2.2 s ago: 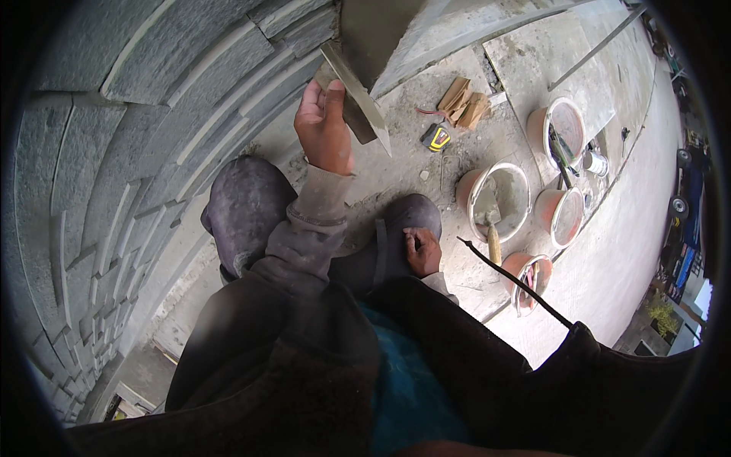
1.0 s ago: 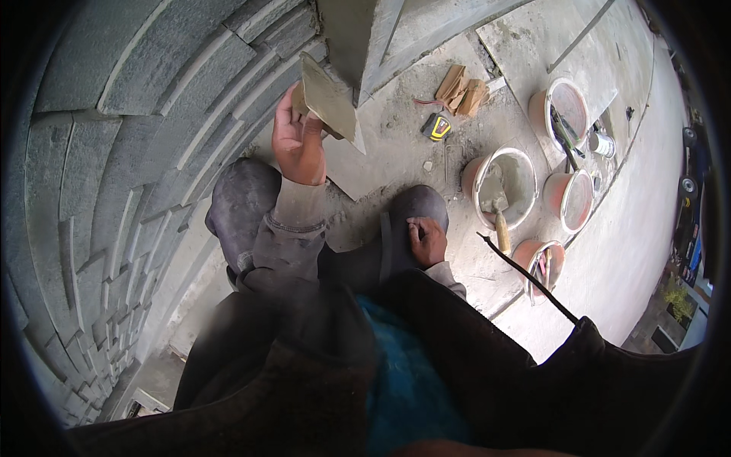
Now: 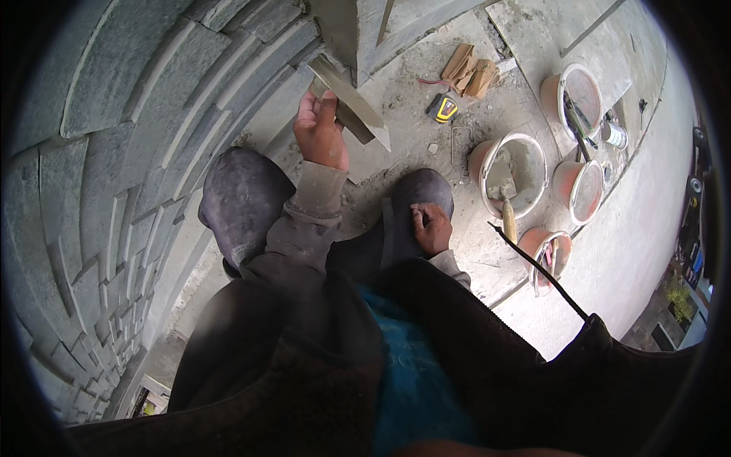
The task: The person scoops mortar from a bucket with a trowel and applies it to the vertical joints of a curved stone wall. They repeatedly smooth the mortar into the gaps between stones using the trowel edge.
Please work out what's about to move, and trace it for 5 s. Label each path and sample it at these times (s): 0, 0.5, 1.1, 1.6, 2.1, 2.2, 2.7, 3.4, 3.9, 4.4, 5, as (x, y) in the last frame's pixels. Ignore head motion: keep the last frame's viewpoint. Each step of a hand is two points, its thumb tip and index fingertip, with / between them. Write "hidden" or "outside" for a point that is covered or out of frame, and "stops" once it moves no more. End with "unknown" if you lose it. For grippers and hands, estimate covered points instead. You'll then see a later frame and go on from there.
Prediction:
flat plastering trowel with wooden handle: (348, 101) (352, 84) (341, 98) (347, 82) (351, 79) (356, 77) (345, 88) (347, 72) (304, 89) (305, 68) (347, 66)
left hand: (331, 92)/(327, 81) (328, 70)/(333, 62) (315, 90)/(318, 76) (328, 72)/(328, 62) (331, 66)/(328, 54) (332, 68)/(329, 52) (324, 75)/(328, 67) (322, 59)/(326, 44) (266, 86)/(282, 52) (304, 88)/(277, 51) (355, 73)/(320, 47)
right hand: (416, 212)/(415, 208) (417, 211)/(415, 208) (417, 210)/(415, 208) (417, 211)/(415, 209) (416, 210)/(414, 208) (417, 211)/(415, 208) (418, 211)/(416, 208) (417, 210)/(415, 207) (416, 209)/(415, 206) (427, 194)/(430, 188) (400, 373)/(398, 365)

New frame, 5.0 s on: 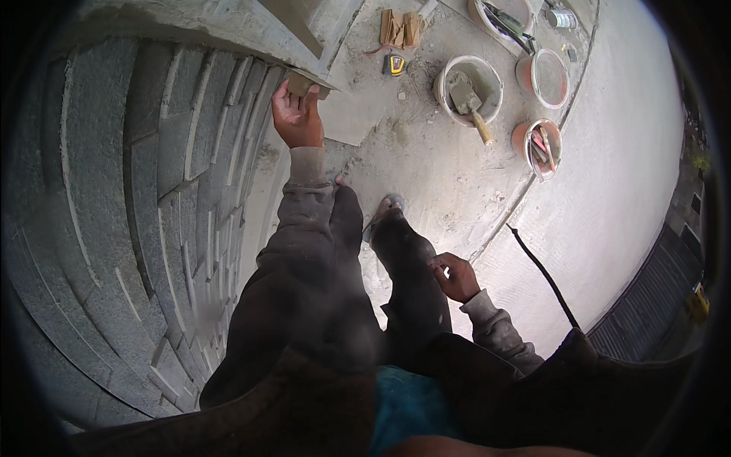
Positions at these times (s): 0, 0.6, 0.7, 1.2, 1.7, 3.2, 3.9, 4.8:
flat plastering trowel with wooden handle: (308, 83) (299, 89) (296, 83) (301, 73) (292, 56) (300, 73) (224, 72) (290, 64)
left hand: (315, 86)/(288, 78) (286, 90)/(264, 85) (284, 86)/(261, 81) (282, 70)/(260, 66) (270, 53)/(245, 48) (276, 68)/(263, 63) (238, 92)/(192, 77) (257, 63)/(248, 59)
right hand: (431, 265)/(430, 261) (475, 237)/(472, 233) (490, 230)/(487, 226) (521, 229)/(517, 225) (521, 228)/(516, 222) (543, 200)/(537, 197) stops

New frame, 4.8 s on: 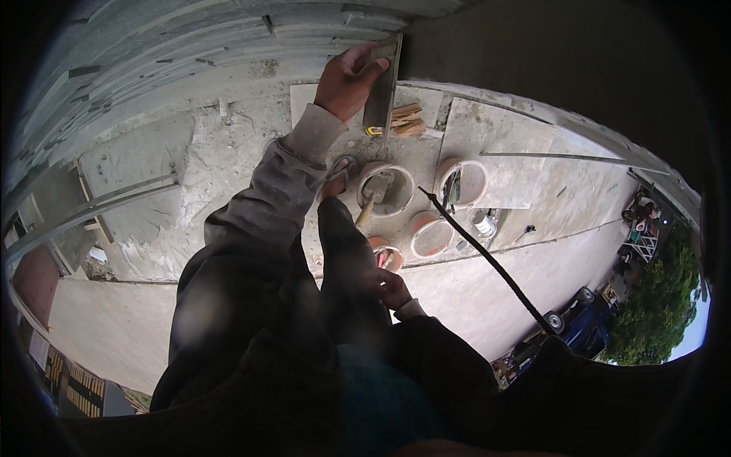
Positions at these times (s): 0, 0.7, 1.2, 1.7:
flat plastering trowel with wooden handle: (385, 83) (444, 87) (388, 88) (423, 83)
left hand: (384, 64)/(379, 49) (441, 56)/(430, 29) (385, 66)/(382, 45) (428, 57)/(424, 35)

